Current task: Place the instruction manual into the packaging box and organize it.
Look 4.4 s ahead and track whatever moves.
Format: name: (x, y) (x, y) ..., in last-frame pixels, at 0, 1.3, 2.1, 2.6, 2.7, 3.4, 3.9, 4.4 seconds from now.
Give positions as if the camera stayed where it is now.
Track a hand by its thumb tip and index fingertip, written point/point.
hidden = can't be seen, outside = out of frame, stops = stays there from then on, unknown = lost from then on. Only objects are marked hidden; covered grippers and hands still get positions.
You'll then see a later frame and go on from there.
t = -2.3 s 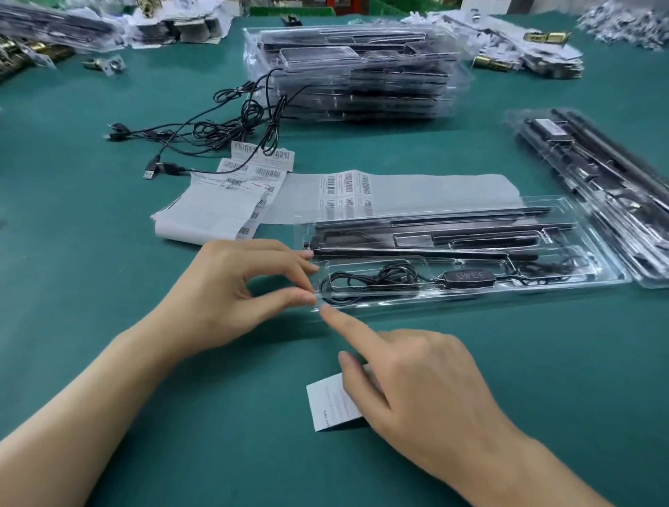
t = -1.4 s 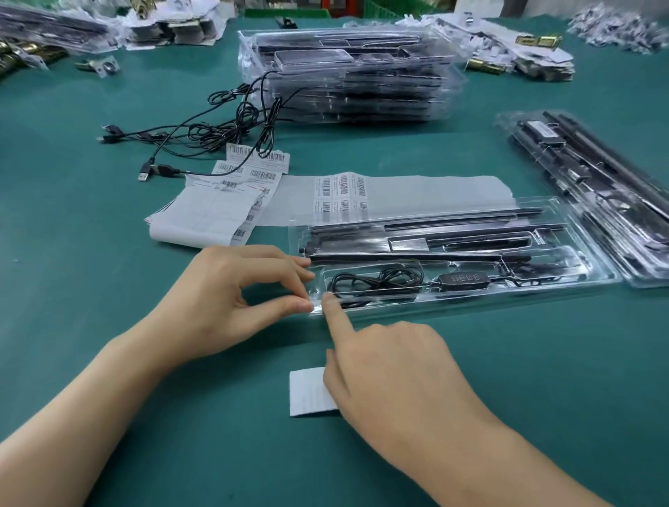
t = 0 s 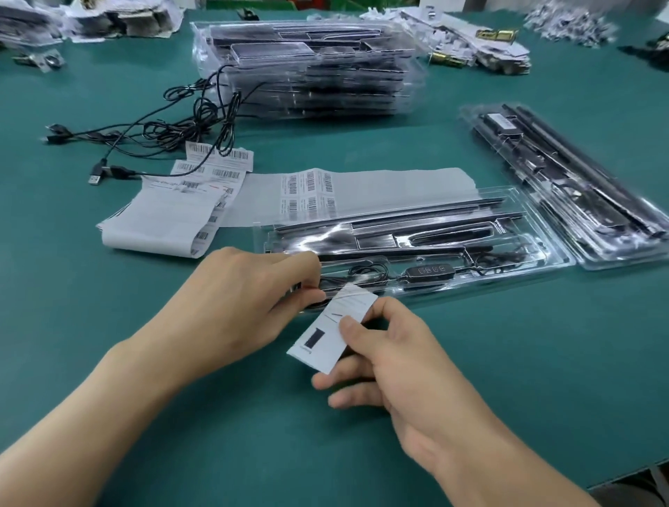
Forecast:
white folded instruction manual: (332, 329) (324, 339) (330, 319) (327, 298) (326, 296) (324, 292) stops
left hand: (318, 291)/(299, 288) (321, 292)/(301, 283) (320, 294)/(297, 289) (326, 336)/(311, 300) (318, 334)/(312, 300) (314, 311)/(314, 294) (291, 326)/(253, 297) (263, 349)/(258, 308)
right hand: (343, 318)/(341, 322) (347, 320)/(344, 334) (358, 300)/(351, 318) (346, 304)/(347, 303) (344, 316)/(347, 300) (392, 297)/(391, 264) (396, 289)/(392, 262) (397, 289)/(393, 264)

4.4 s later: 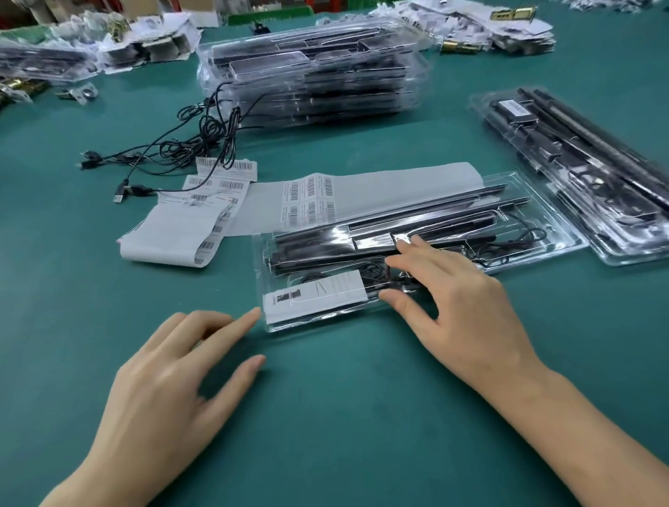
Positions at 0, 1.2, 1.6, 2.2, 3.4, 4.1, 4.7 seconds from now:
white folded instruction manual: (315, 296) (322, 296) (324, 295) (336, 292) (340, 291) (339, 290) (345, 290)
left hand: (254, 354)/(253, 314) (381, 348)/(351, 264) (382, 333)/(350, 279) (388, 315)/(377, 252) (357, 332)/(350, 274) (292, 321)/(307, 312) (324, 314)/(317, 313)
right hand: (387, 293)/(388, 267) (391, 295)/(382, 262) (391, 299)/(383, 265) (395, 297)/(384, 268) (397, 296)/(379, 278) (397, 307)/(378, 290) (407, 302)/(399, 299)

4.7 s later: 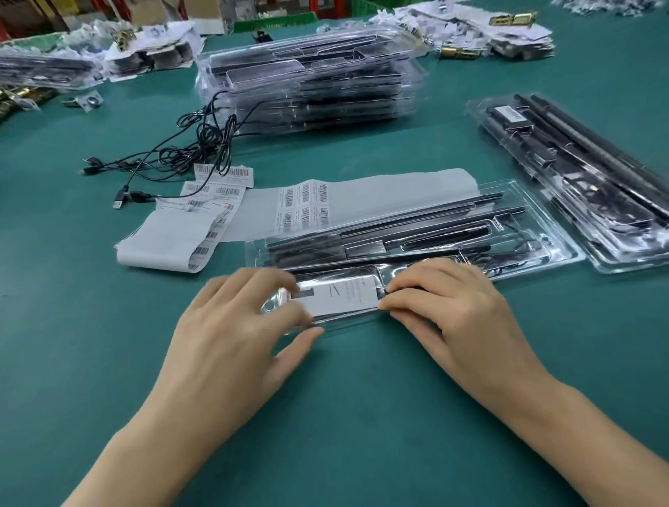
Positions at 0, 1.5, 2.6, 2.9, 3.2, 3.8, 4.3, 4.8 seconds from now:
white folded instruction manual: (333, 296) (338, 296) (343, 295) (343, 295) (342, 292) (343, 292) (343, 286) (339, 288)
clear plastic package with black lamp parts: (414, 254) (406, 255) (401, 256) stops
left hand: (312, 320)/(305, 319) (352, 319)/(358, 292) (334, 301)/(324, 305) (332, 301)/(324, 303) (334, 294)/(323, 301) (331, 294)/(323, 299) (331, 299)/(325, 302) (331, 307)/(325, 306)
right hand: (396, 308)/(389, 305) (395, 277)/(401, 264) (372, 355)/(372, 315) (370, 354)/(374, 312) (370, 351)/(371, 308) (360, 349)/(355, 307) (374, 320)/(349, 296) (402, 323)/(347, 296)

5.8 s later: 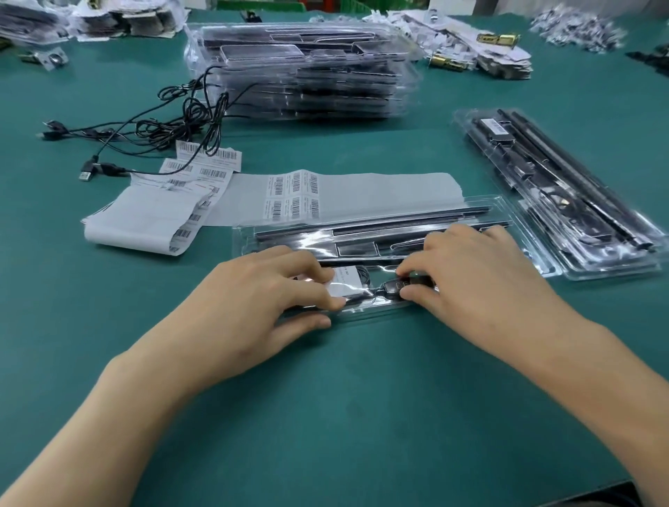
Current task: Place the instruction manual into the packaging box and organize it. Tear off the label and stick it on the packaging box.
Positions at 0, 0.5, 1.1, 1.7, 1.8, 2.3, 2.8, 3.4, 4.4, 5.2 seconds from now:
white folded instruction manual: (334, 284) (312, 286) (306, 275) (276, 277) (274, 280) (289, 280) (282, 284) (277, 264) (252, 331) (243, 320)
clear plastic package with black lamp parts: (395, 259) (391, 257) (386, 254) (347, 257) (345, 259) (357, 263) (351, 272) (361, 257) (372, 353) (352, 346)
left hand: (331, 320)/(340, 310) (267, 288)/(226, 303) (258, 281)/(261, 284) (242, 273)/(239, 274) (241, 275)/(237, 275) (237, 274)/(236, 272) (243, 269)/(247, 264) (232, 255)/(237, 252) (210, 265)/(243, 267) (273, 285)/(271, 290)
right hand: (390, 280)/(390, 267) (389, 284)/(394, 269) (402, 276)/(399, 278) (386, 307)/(382, 293) (385, 301)/(381, 292) (327, 230)/(332, 184) (277, 232)/(311, 223) (360, 252)/(363, 230) (421, 315)/(374, 308) (376, 272)/(371, 258)

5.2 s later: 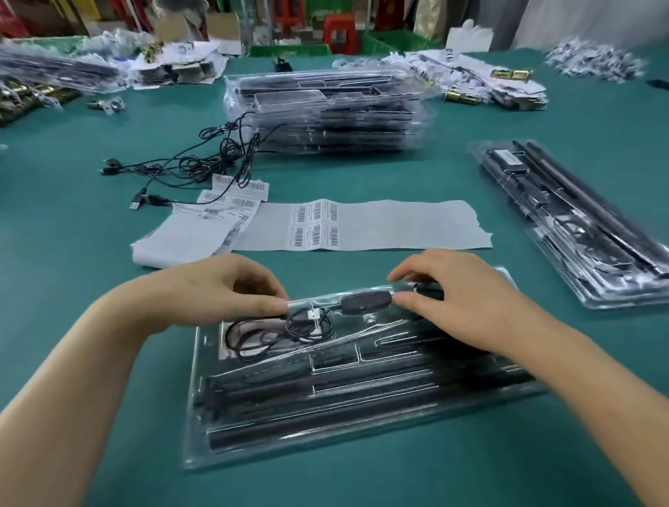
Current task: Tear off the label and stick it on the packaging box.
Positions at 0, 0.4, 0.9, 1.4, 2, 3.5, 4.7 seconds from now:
white folded instruction manual: (267, 337) (250, 317) (254, 330) (256, 326) (256, 326) (256, 326) hidden
clear plastic package with black lamp parts: (366, 364) (356, 356) (347, 358) (353, 355) stops
long strip of barcode label backing paper: (293, 226) (293, 226) (321, 223) (304, 212) (318, 203) (299, 213) (302, 231)
small barcode label: (332, 236) (332, 236) (323, 228) (315, 221) (339, 219) (286, 181) (419, 276)
left hand: (295, 305)/(293, 310) (323, 233)/(321, 224) (345, 246)/(329, 201) (313, 185)/(319, 176) (332, 212)/(321, 211) (261, 180)/(271, 192) (379, 301)/(373, 294)
right hand: (390, 295)/(387, 282) (366, 301)/(369, 296) (364, 295)/(359, 287) (338, 228)/(333, 246) (349, 218)/(333, 228) (345, 210)/(323, 235) (426, 262)/(432, 276)

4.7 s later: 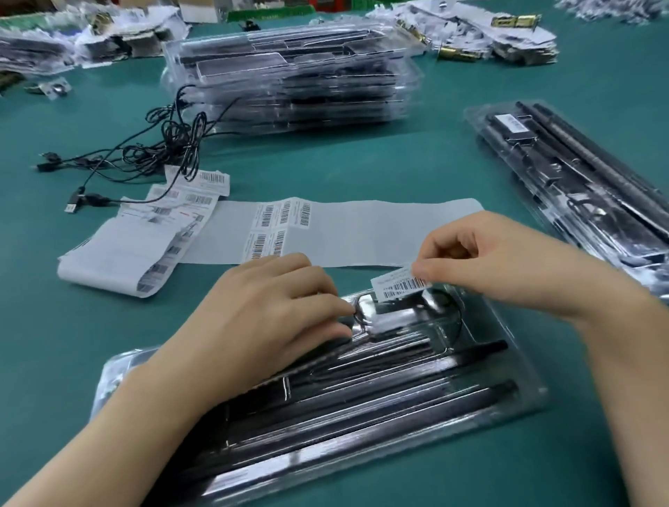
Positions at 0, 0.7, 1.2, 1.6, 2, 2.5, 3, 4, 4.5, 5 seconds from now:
white folded instruction manual: hidden hidden hidden hidden hidden hidden hidden (371, 396) (400, 400) (411, 382)
clear plastic package with black lamp parts: (319, 392) (319, 392) (319, 392) (319, 392) (319, 392) (318, 393) (305, 397) (395, 274) (392, 285) (384, 269)
small barcode label: (400, 284) (404, 302) (401, 302) (401, 305) (402, 310) (405, 309) (394, 301) (330, 147) (298, 169) (275, 158)
left hand: (350, 321)/(345, 309) (348, 320)/(359, 304) (344, 314)/(381, 311) (341, 315)/(382, 313) (339, 317)/(391, 311) (357, 348)/(344, 288) (348, 347)/(322, 297) (320, 227)/(340, 235) (326, 257)/(326, 275) (315, 246)/(323, 260)
right hand: (407, 268)/(416, 284) (405, 282)/(418, 295) (406, 290)/(425, 300) (403, 296)/(418, 298) (388, 303)/(447, 289) (406, 289)/(448, 274) (437, 205)/(462, 214) (426, 286)/(421, 261) (435, 278)/(429, 242) (443, 296)/(431, 253)

